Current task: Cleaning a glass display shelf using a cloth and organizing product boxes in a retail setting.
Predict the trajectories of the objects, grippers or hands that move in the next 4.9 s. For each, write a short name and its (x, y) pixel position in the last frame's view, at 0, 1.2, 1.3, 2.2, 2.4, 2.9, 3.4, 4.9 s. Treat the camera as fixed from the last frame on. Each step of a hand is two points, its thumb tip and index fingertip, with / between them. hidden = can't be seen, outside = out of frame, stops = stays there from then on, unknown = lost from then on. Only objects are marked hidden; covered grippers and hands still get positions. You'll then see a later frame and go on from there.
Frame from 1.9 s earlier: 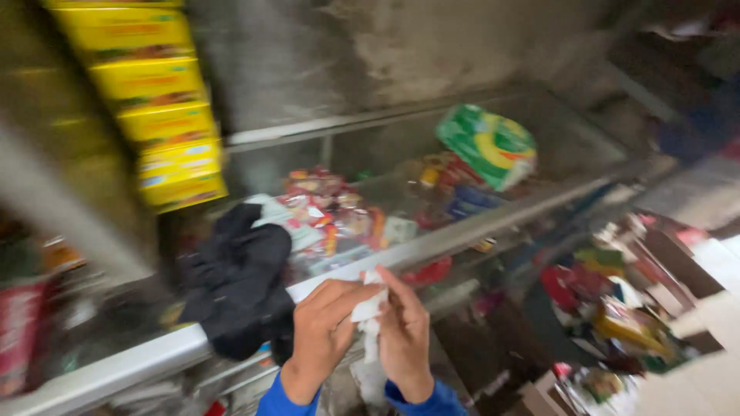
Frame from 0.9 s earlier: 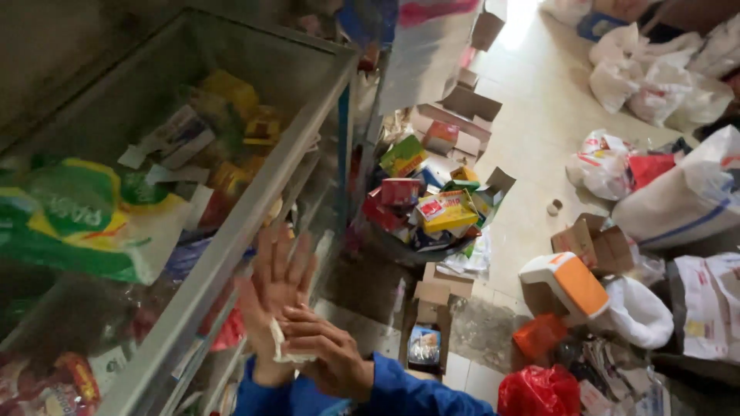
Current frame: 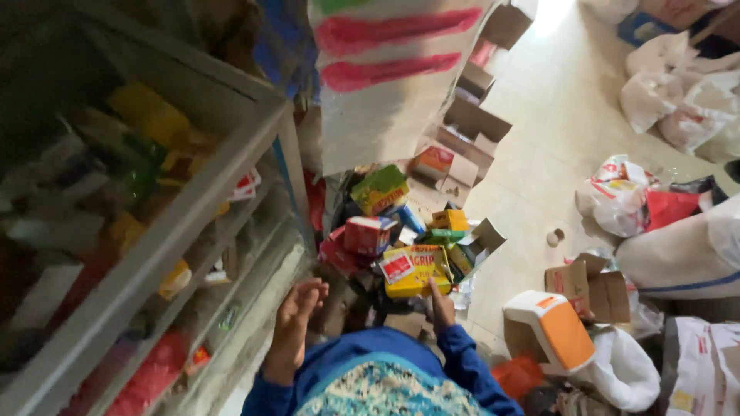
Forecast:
yellow Mixagrip box with red label: (415, 270) (441, 165) (437, 170) (436, 191) (436, 187) (440, 180) stops
red and blue carton: (368, 235) (368, 235) (368, 235) (368, 235) (368, 235) (368, 234) (376, 227) (403, 184)
left hand: (313, 291)/(318, 281) (294, 285)/(297, 277) (299, 284)/(302, 276) (304, 290)/(308, 282) (304, 290)/(307, 282) (306, 291)/(309, 283) (301, 302)/(304, 292) (305, 297)/(309, 288)
right hand: (431, 279)/(425, 293) (453, 177)/(452, 175) (448, 183)/(446, 184) (433, 197)/(438, 197) (425, 202)/(430, 199) (393, 232)/(388, 219) (406, 193)/(406, 195) (452, 168)/(453, 166)

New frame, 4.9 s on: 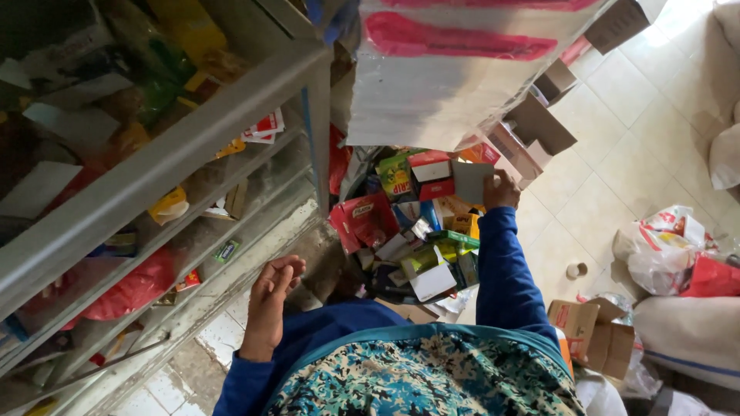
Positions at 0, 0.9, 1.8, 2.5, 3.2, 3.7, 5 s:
open lime-green and white carton: (428, 272) (425, 269) (369, 234) (315, 244) (434, 278) (424, 276) (424, 276)
red Milkita box: (364, 221) (364, 221) (364, 221) (364, 221) (364, 221) (356, 218) (369, 197)
left hand: (289, 268)/(297, 259) (303, 269)/(310, 260) (338, 266)/(315, 229) (302, 273)/(270, 241) (325, 273)/(313, 251) (312, 274)/(301, 255) (290, 281)/(282, 263)
right hand: (491, 173)/(493, 170) (442, 257)/(446, 254) (402, 209)/(398, 206) (359, 207)/(361, 211) (451, 266)/(456, 264) (362, 255)/(367, 230) (359, 231)/(352, 222)

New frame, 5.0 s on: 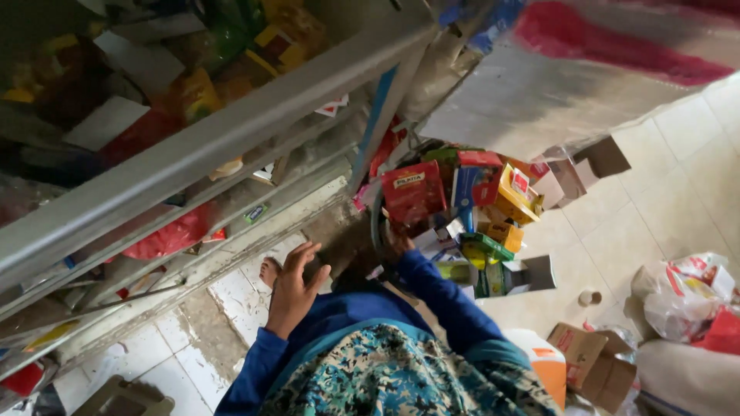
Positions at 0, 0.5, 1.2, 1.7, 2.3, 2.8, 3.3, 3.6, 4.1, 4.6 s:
crumpled white tissue: hidden hidden hidden hidden hidden (396, 289) (298, 301) (179, 347) outside outside
yellow Tolak Angin box: hidden hidden (399, 238) (394, 238) (391, 231) (340, 254) (221, 287) (96, 344) outside outside
left hand: (327, 263)/(320, 243) (323, 268)/(315, 248) (330, 265)/(324, 245) (332, 267)/(326, 247) (352, 241)/(349, 226) (329, 251)/(318, 213) (212, 288)/(188, 257) (109, 346)/(66, 315) outside outside
right hand: (393, 223)/(387, 211) (384, 225)/(388, 212) (400, 235)/(401, 222) (403, 228)/(401, 219) (419, 241)/(414, 224) (373, 297)/(376, 265) (270, 306)/(265, 274) (162, 373)/(153, 316) outside/(43, 414) outside

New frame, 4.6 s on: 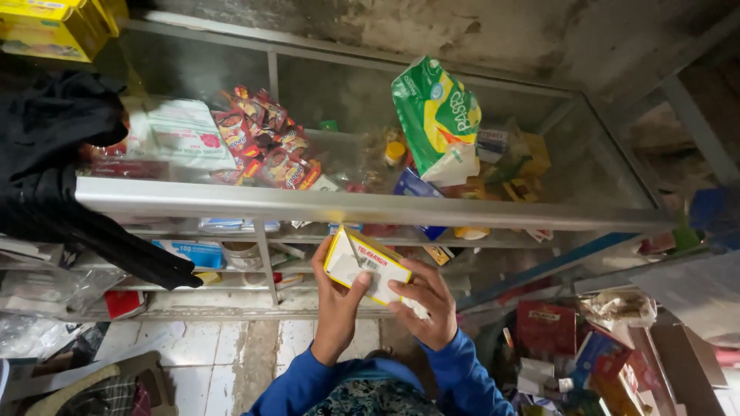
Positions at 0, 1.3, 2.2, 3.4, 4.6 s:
crumpled white tissue: (416, 307) (404, 300) (411, 298) (412, 288) (387, 175)
yellow Tolak Angin box: (368, 268) (360, 263) (356, 269) (362, 269) (322, 281)
left hand: (364, 273)/(332, 238) (365, 275)/(330, 241) (361, 268)/(329, 244) (359, 270)/(335, 239) (288, 287)/(321, 270)
right hand: (392, 302)/(394, 284) (384, 300)/(394, 276) (387, 290)/(388, 281) (385, 281)/(390, 259) (385, 179)/(387, 154)

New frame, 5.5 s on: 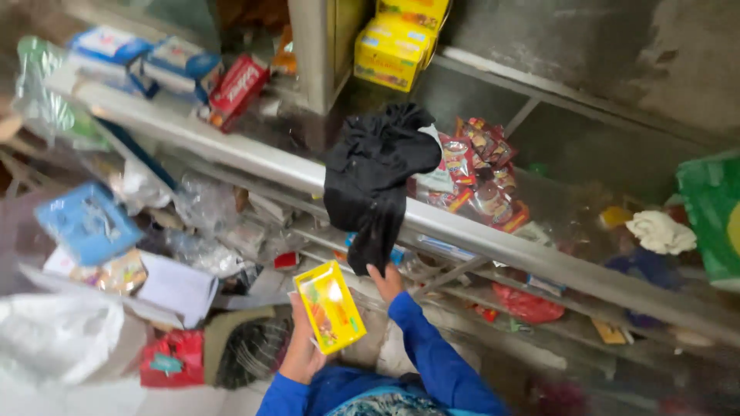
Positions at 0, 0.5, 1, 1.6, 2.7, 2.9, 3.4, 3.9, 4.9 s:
black cloth: (376, 176) (358, 172) (363, 159) (340, 169) (343, 162) (350, 165) (355, 160) (343, 169) (365, 160)
yellow Tolak Angin box: (330, 306) (354, 282) (349, 283) (317, 246) (332, 269) (331, 264) (339, 269) (326, 265) (343, 275)
left hand: (294, 294)/(337, 283) (321, 259)/(358, 253) (335, 254)/(354, 241) (294, 232)/(315, 215) (301, 240)/(340, 225) (299, 235)/(339, 234) (317, 236)/(349, 247) (306, 243)/(330, 237) (316, 245)/(338, 236)
right hand: (369, 267)/(374, 256) (419, 336)/(435, 308) (360, 235)/(344, 197) (319, 298)/(309, 266) (349, 249)/(359, 195) (337, 238)/(345, 194) (360, 228)/(363, 195) (337, 290)/(344, 245) (380, 248)/(364, 220)

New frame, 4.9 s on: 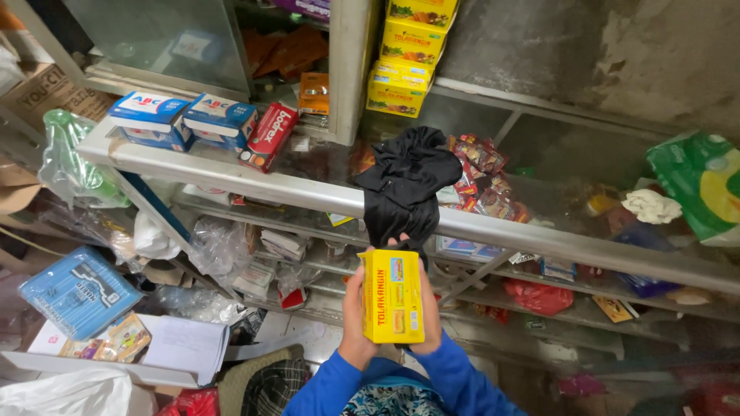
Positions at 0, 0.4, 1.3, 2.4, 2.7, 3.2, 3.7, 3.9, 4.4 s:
yellow Tolak Angin box: (393, 296) (419, 279) (427, 258) (385, 288) (367, 264) (364, 253) (381, 261) (362, 267) (373, 286)
left hand: (364, 271)/(380, 260) (376, 269)/(386, 247) (360, 272)/(344, 239) (380, 281)/(388, 269) (337, 263)/(355, 247) (331, 264)/(361, 240) (342, 255)/(354, 234) (329, 259)/(339, 225) (347, 271)/(369, 241)
right hand: (423, 264)/(401, 241) (436, 267)/(417, 243) (450, 254)/(434, 237) (381, 224)/(368, 225) (415, 234)/(405, 197) (383, 309)/(394, 273) (445, 240)/(423, 215) (401, 300)/(369, 263) (432, 184)/(407, 190)

